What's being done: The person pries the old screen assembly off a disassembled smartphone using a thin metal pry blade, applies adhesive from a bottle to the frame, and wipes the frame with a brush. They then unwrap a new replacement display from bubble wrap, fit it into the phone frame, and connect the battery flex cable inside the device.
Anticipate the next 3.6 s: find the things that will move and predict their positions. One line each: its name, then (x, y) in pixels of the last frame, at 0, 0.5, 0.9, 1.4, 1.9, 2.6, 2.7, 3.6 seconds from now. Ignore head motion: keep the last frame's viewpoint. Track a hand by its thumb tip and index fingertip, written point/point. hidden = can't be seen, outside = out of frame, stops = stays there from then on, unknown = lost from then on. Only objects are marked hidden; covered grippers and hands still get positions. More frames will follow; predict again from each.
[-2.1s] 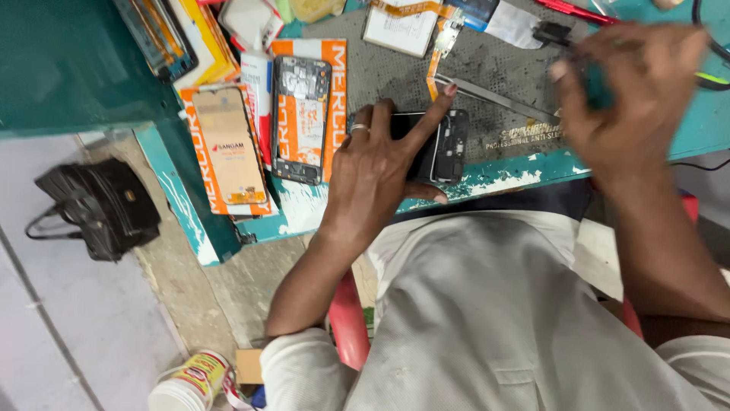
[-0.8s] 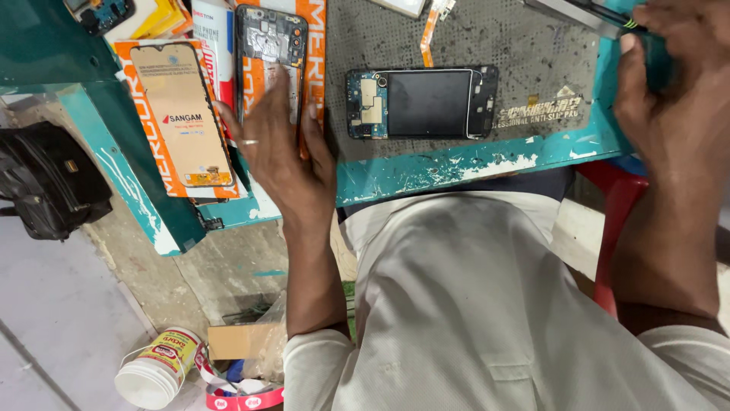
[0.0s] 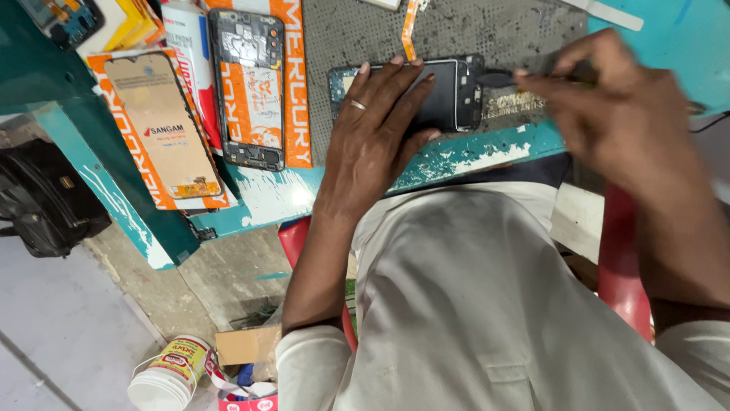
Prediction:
black phone frame with circuit board: (407, 97) (407, 97) (407, 97) (407, 97) (407, 97) (375, 119) stops
green and black toothbrush: (573, 79) (557, 119) (555, 123) (555, 89) (546, 97) hidden hidden hidden
left hand: (437, 133)/(429, 79) (438, 135)/(432, 79) (439, 136)/(433, 78) (433, 135)/(449, 88) (444, 142)/(454, 103) (448, 145)/(434, 142) (427, 148)/(416, 135) (441, 165)/(433, 151)
right hand: (563, 104)/(526, 83) (550, 123)/(513, 110) (560, 125)/(526, 115) (549, 96)/(523, 78) (546, 109)/(520, 92) (647, 7)/outside (605, 42)/(608, 20) (491, 107)/(495, 52)

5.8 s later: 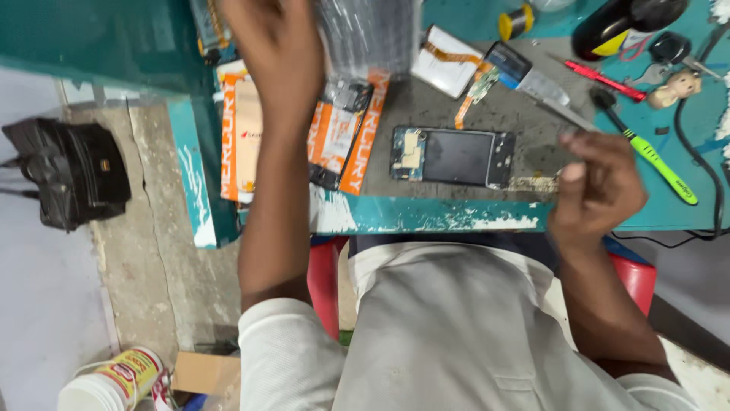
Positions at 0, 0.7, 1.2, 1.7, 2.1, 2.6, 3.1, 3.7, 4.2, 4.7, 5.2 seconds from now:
black phone frame with circuit board: (452, 158) (452, 158) (452, 158) (452, 158) (452, 158) (452, 158) (453, 156) (446, 154) (427, 147) (421, 160) (408, 154)
bubble wrap sleeve: hidden (405, 195) (226, 151) (319, 27) (286, 51) stops
replacement display with yellow backing: hidden (423, 182) (446, 170) (491, 151) (500, 148) (520, 154) (594, 132) (623, 147) (613, 147) (579, 143) (597, 146)
orange flex cable strip: (465, 105) (465, 105) (465, 105) (465, 105) (465, 105) (465, 105) (465, 105) (465, 105) (465, 105) (464, 125) (472, 144)
right hand: (566, 159)/(578, 137) (469, 194)/(463, 147) (481, 183)/(484, 145) (522, 171)/(542, 135) (532, 157)/(561, 119) (550, 191)/(512, 123) (675, 141)/(577, 110) (708, 160)/(612, 130) (682, 153)/(596, 125) (645, 144)/(567, 128) (664, 156)/(584, 134)

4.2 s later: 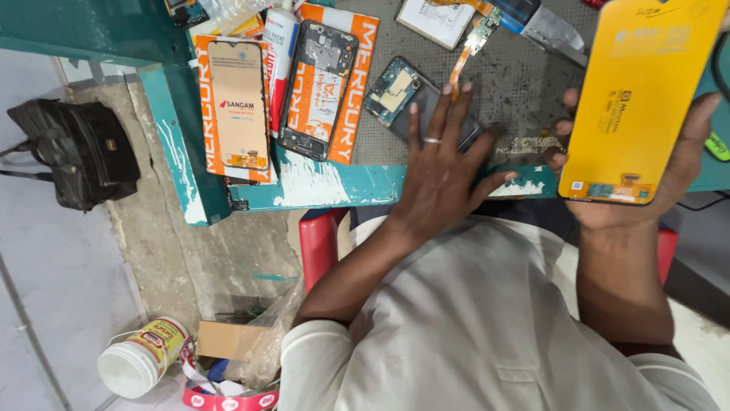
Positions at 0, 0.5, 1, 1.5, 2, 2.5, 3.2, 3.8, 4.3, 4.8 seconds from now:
black phone frame with circuit board: (424, 108) (416, 123) (404, 117) (402, 113) (402, 113) (424, 108) (398, 113) (400, 119) (432, 112) (440, 95)
replacement display with yellow backing: (636, 97) (597, 95) (618, 97) (631, 105) (634, 105) (639, 113) (608, 111) (603, 109) (601, 108) (616, 103)
orange flex cable strip: (461, 65) (459, 79) (467, 101) (475, 96) (489, 98) (484, 78) stops
left hand: (510, 173)/(493, 133) (472, 159)/(407, 103) (447, 141)/(429, 101) (445, 109)/(437, 102) (454, 104)/(445, 95) (457, 110)/(433, 70) (426, 135)/(391, 83) (404, 170)/(377, 93) (385, 142)/(443, 74) (410, 139)/(434, 48)
right hand: (720, 100)/(617, 72) (675, 91)/(583, 78) (697, 105)/(604, 84) (713, 111)/(614, 86) (715, 116)/(614, 89) (721, 120)/(619, 94) (678, 128)/(595, 99) (669, 132)/(589, 93) (666, 129)/(584, 88) (632, 165)/(610, 82)

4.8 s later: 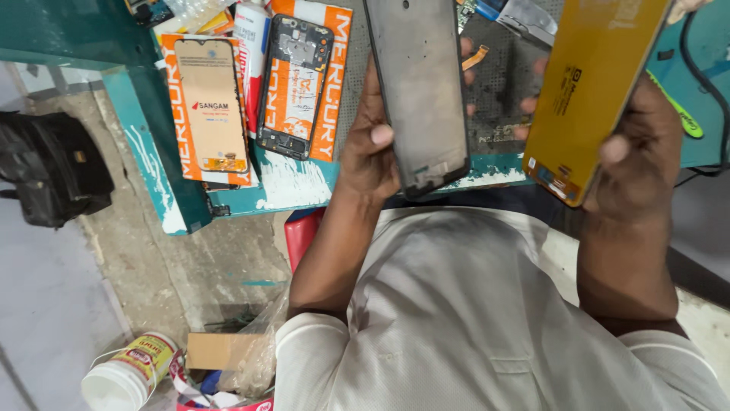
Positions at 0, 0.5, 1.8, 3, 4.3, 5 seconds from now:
black phone frame with circuit board: (420, 86) (509, 130) (471, 110) (475, 120) (547, 128) (452, 67)
replacement display with yellow backing: (593, 86) (585, 70) (547, 64) (606, 50) (543, 30) (524, 71)
left hand: (393, 132)/(411, 39) (470, 223)/(475, 95) (461, 184)/(442, 53) (466, 207)/(435, 54) (508, 226)/(523, 94) (457, 108)/outside
right hand: (613, 146)/(586, 65) (652, 103)/(576, 54) (595, 79)/(539, 43) (664, 43)/outside (626, 8)/outside (517, 127)/(594, 4)

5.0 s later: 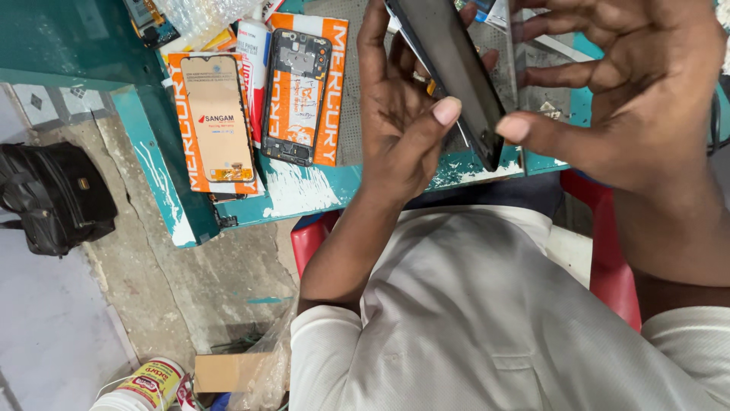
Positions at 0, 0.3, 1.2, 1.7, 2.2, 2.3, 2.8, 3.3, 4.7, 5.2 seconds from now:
black phone frame with circuit board: (447, 66) (454, 69) (458, 68) (458, 67) (448, 73) (449, 74) (431, 66) (433, 64) (480, 191) (472, 197)
replacement display with yellow backing: (516, 63) (497, 67) (490, 65) (474, 59) (462, 64) (458, 69) (431, 61) (432, 59) (480, 192) (472, 198)
left hand: (454, 104)/(385, 4) (465, 111)/(392, 6) (472, 110)/(400, 3) (476, 118)/(412, 15) (453, 120)/(412, 21) (433, 108)/(416, 22) (384, 76)/(444, 17) (386, 79)/(431, 21) (420, 236)/(514, 157) (406, 238)/(505, 174)
right hand: (513, 117)/outside (501, 117)/(562, 15) (494, 119)/(533, 14) (483, 130)/(494, 31) (456, 147)/(468, 55) (457, 157)/(468, 61) (472, 156)/(470, 129) (474, 150)/(470, 130) (516, 141)/(534, 106) (516, 129)/(520, 85)

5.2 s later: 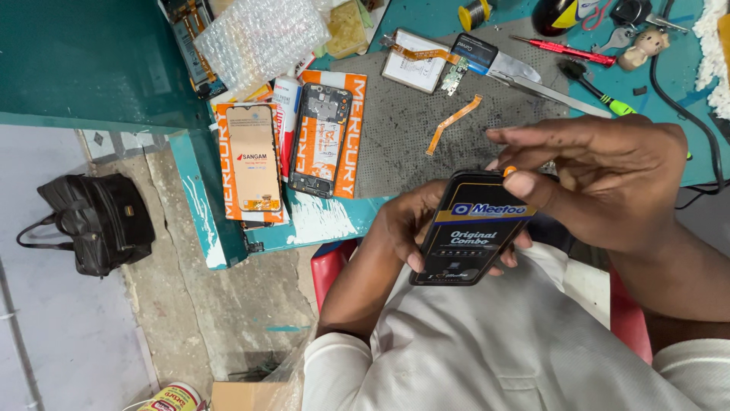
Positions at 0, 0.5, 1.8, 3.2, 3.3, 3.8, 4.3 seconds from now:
black phone frame with circuit board: (477, 229) (438, 131) (404, 123) (388, 151) (391, 152) (395, 148) (395, 142)
replacement display with yellow backing: (477, 231) (437, 129) hidden hidden hidden hidden hidden
left hand: (416, 266)/(510, 209) (421, 164)/(430, 98) (425, 131)/(415, 74) (416, 173)/(401, 104) (420, 176)/(406, 105) (426, 179)/(415, 107) (420, 172)/(427, 87)
right hand: (512, 169)/(514, 131) (463, 235)/(487, 183) (482, 191)/(507, 141) (477, 175)/(474, 144) (472, 174)/(471, 144) (469, 174)/(474, 150) (478, 181)/(473, 169)

